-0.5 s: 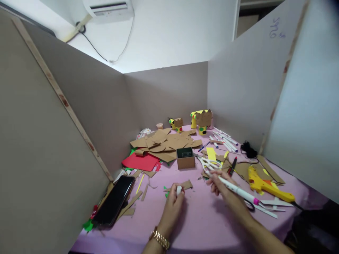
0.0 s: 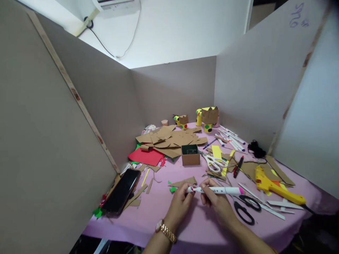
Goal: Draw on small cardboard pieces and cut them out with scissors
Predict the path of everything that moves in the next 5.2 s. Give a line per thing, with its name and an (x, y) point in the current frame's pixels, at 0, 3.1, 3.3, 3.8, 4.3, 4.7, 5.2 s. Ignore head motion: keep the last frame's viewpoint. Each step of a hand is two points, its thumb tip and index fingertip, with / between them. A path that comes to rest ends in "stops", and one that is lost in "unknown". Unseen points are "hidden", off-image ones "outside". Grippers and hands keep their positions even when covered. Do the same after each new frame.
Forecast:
white marker with pink end: (220, 190) (217, 204) (217, 204) (216, 204) (214, 205) (215, 210) (225, 205)
white and pink marker cap: (192, 190) (203, 204) (203, 204) (202, 204) (201, 205) (201, 201) (202, 199)
rectangular brown cardboard piece: hidden hidden (122, 187) (120, 184) (127, 178) (159, 182) (195, 200)
left hand: (194, 190)/(198, 193) (122, 205)/(129, 188) (121, 197)/(128, 186) (117, 182)/(121, 182) (120, 171)/(125, 175) (155, 182)/(157, 177) (190, 198)/(194, 196)
right hand: (201, 182)/(204, 192) (205, 200)/(206, 194) (204, 200)/(206, 194) (204, 200)/(205, 195) (203, 200)/(203, 194) (204, 194)/(202, 187) (202, 192)/(206, 193)

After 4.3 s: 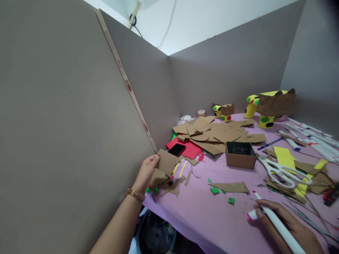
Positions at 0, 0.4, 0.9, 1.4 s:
white marker with pink end: (279, 224) (282, 232) (316, 240) (280, 218)
white and pink marker cap: (253, 215) (254, 211) (255, 209) (257, 207)
rectangular brown cardboard piece: (167, 163) (201, 176) (252, 211) (232, 194)
left hand: (162, 156)/(165, 160) (198, 175)/(197, 169) (246, 207)/(249, 205) (231, 197)/(225, 188)
right hand: (259, 212)/(257, 204) (262, 205)/(258, 194) (265, 205)/(271, 208) (281, 200)/(264, 193)

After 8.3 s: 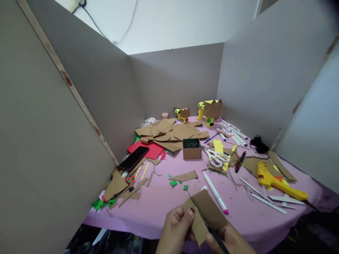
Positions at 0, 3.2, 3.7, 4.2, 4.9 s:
rectangular brown cardboard piece: (207, 210) hidden hidden hidden (188, 204)
black-handled scissors: (210, 228) hidden hidden (231, 210) (242, 181)

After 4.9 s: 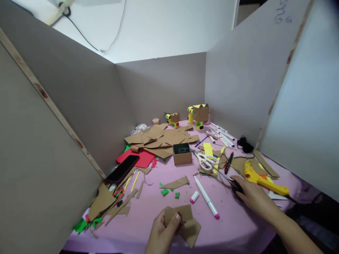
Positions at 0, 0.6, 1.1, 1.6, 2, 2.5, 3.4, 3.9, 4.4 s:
white marker with pink end: (207, 198) (207, 198) (207, 198) (207, 198) (207, 198) (207, 198) (208, 201) (210, 205) (221, 198)
white and pink marker cap: (194, 197) (194, 197) (194, 197) (194, 197) (194, 197) (194, 197) (194, 197) (190, 187) (157, 182)
rectangular brown cardboard piece: (179, 215) (183, 221) (205, 222) (218, 201) (217, 202) (209, 201) (184, 212) (189, 216) (185, 213)
small square cardboard piece: (191, 231) (191, 231) (191, 231) (184, 224) (154, 197) (140, 198) stops
left hand: (182, 212)/(181, 218) (185, 217)/(182, 223) (203, 229)/(199, 224) (184, 229)/(184, 207) (176, 196)/(177, 185) (182, 194)/(181, 184) (181, 204)/(182, 199) (187, 189)/(189, 190) (183, 215)/(185, 191)
right hand: (238, 188)/(230, 181) (240, 188)/(233, 186) (211, 217)/(207, 215) (221, 198)/(219, 196) (219, 199)/(217, 197) (212, 197)/(210, 194) (211, 195)/(204, 199) (213, 197)/(205, 200) (215, 193)/(210, 194)

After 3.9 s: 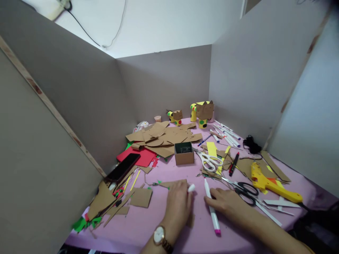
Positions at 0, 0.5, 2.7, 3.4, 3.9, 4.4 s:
white marker with pink end: (212, 208) (224, 201) (213, 111) (222, 100) (264, 121) (321, 189)
white and pink marker cap: (191, 188) (157, 183) stops
rectangular brown cardboard piece: (190, 219) (185, 217) hidden hidden (187, 195) hidden
large yellow and brown cardboard model: (202, 111) (202, 111) (201, 111) (203, 101) (209, 123) (203, 159)
left hand: (188, 191)/(191, 192) (183, 218)/(186, 193) unknown
right hand: (215, 200)/(207, 202) (218, 197)/(213, 198) (204, 109)/(210, 106) (208, 102)/(224, 96) (240, 125)/(260, 118) (257, 176)/(278, 155)

